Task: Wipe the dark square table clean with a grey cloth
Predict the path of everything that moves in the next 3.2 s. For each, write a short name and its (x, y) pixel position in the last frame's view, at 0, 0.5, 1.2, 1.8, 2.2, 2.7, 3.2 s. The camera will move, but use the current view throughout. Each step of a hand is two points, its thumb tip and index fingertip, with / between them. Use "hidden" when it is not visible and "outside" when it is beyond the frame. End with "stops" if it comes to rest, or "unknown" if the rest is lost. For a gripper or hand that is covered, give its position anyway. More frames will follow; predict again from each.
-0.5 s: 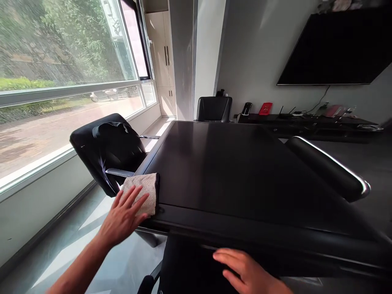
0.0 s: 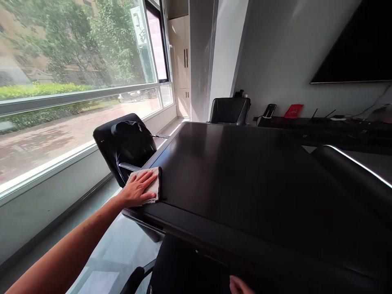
grey cleaning cloth: (145, 185) (155, 170) (195, 180) (220, 192) (191, 188) (203, 190) (260, 208)
left hand: (156, 191)/(157, 175) (169, 168)/(166, 160) (216, 183)/(207, 169) (243, 200)/(231, 177) (205, 191)/(202, 174) (220, 187)/(212, 172) (294, 220)/(277, 190)

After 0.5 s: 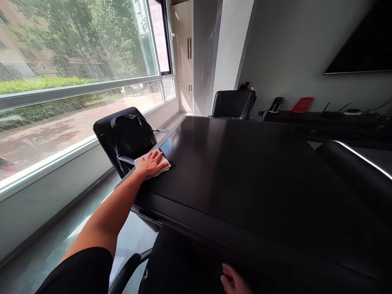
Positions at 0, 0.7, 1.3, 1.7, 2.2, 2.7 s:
grey cleaning cloth: (153, 163) (191, 174) (215, 186) (186, 182) (199, 184) (255, 202)
left hand: (166, 162)/(163, 154) (211, 177)/(203, 164) (238, 194)/(227, 172) (200, 185)/(198, 168) (216, 182)/(209, 166) (287, 216)/(273, 185)
right hand: (220, 275)/(219, 264) (218, 267)/(215, 256) (215, 269)/(213, 257) stops

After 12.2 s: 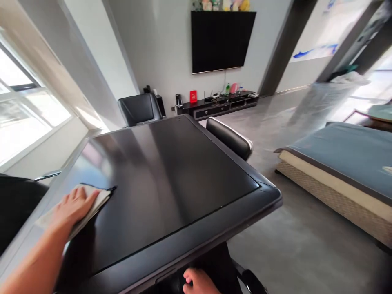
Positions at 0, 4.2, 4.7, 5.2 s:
grey cleaning cloth: (77, 211) hidden hidden (109, 248)

